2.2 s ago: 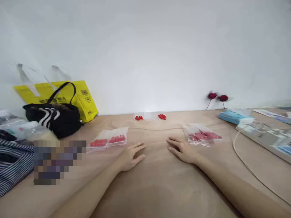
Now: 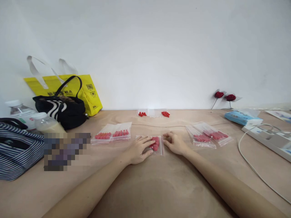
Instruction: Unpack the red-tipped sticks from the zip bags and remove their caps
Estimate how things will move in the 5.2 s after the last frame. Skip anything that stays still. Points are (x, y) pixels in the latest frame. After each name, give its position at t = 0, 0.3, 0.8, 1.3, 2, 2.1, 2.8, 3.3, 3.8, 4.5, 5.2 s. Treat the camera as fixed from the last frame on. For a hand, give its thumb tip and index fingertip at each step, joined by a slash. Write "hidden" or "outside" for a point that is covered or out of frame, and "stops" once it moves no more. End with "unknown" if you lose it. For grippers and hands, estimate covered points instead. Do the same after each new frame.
clear zip bag: (151, 145) (154, 139) (155, 136) (155, 134) (157, 135) (158, 134) (159, 134) (160, 134) (154, 139) (153, 145) (153, 146)
left hand: (152, 151)/(156, 142) (148, 139)/(152, 134) (152, 144)/(153, 145) (153, 142)/(148, 140) (156, 142)/(151, 135) (153, 143)/(151, 133) (156, 143)/(158, 144) (155, 142)/(156, 144) (152, 156)/(153, 131) (149, 150)/(152, 142) (150, 148)/(152, 142)
right hand: (165, 141)/(162, 137) (167, 146)/(158, 138) (160, 145)/(156, 144) (161, 140)/(161, 142) (157, 143)/(156, 142) (158, 142)/(157, 143) (159, 142)/(159, 146) (158, 141)/(159, 145) (160, 144)/(156, 148) (160, 147)/(159, 146) (158, 153)/(159, 147)

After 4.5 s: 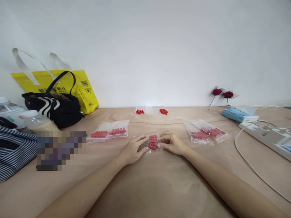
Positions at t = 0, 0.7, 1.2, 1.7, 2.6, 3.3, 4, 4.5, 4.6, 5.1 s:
pair of red-tipped sticks: hidden hidden hidden hidden (161, 143) (174, 143) (171, 131) stops
right hand: (158, 145)/(156, 144) (155, 151)/(157, 145) (158, 148)/(157, 144) (157, 146)/(158, 144) (164, 146)/(165, 142) (179, 148)/(176, 146) (169, 131)/(172, 134) (162, 143)/(160, 144) (160, 145)/(159, 146) (159, 145)/(156, 143)

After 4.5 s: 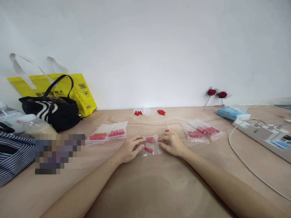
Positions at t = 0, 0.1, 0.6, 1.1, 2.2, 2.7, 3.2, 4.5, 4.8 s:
pair of red-tipped sticks: (149, 140) (149, 140) (149, 140) (149, 140) (157, 146) (163, 145) (176, 141) (173, 132) (173, 132)
right hand: (160, 143)/(158, 144) (158, 145)/(157, 146) (157, 145)/(154, 143) (154, 147)/(154, 143) (159, 151)/(158, 146) (164, 151)/(162, 145) (179, 147)/(176, 147) (162, 147)/(159, 149) (152, 154)/(153, 152)

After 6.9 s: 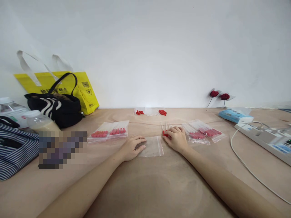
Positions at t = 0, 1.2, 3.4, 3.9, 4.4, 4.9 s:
clear zip bag: (151, 147) (150, 150) (187, 125) stops
clear zip bag: (211, 132) (211, 132) hidden (157, 153) (145, 153) (145, 153)
left hand: (145, 146)/(148, 142) (146, 144)/(149, 139) (152, 149)/(153, 147) (143, 140)/(145, 137) (150, 152)/(152, 146) (152, 152)/(155, 145)
right hand: (164, 136)/(165, 135) (158, 148)/(163, 149) unknown

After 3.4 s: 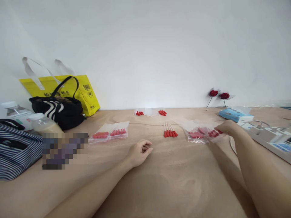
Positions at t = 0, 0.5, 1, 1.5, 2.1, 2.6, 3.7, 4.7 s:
clear zip bag: hidden (155, 153) (144, 153) (144, 153) (144, 152) (145, 154) stops
left hand: (151, 149)/(152, 147) (143, 140)/(144, 137) (149, 152)/(152, 146) (151, 152)/(155, 146) (153, 149)/(158, 152) (155, 151)/(155, 153) (144, 160)/(150, 149) (144, 156)/(149, 148)

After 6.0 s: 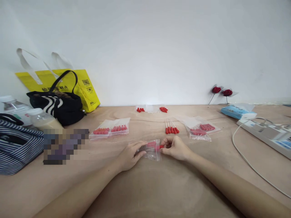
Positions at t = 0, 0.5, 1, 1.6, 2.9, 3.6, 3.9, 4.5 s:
clear zip bag: (148, 150) (148, 149) (144, 147) stops
small bunch of red-tipped sticks: (160, 147) (165, 148) (172, 136) (164, 125) (163, 129) (159, 127) (162, 124) (161, 125)
left hand: (145, 151)/(149, 145) (143, 151)/(147, 144) (140, 148)/(143, 142) stops
right hand: (161, 151)/(162, 149) (163, 154)/(164, 150) (172, 139)/(172, 136) (164, 125)/(161, 124) (161, 130)/(164, 130) (157, 129)/(158, 131) (158, 129)/(159, 131) (159, 132)/(159, 133)

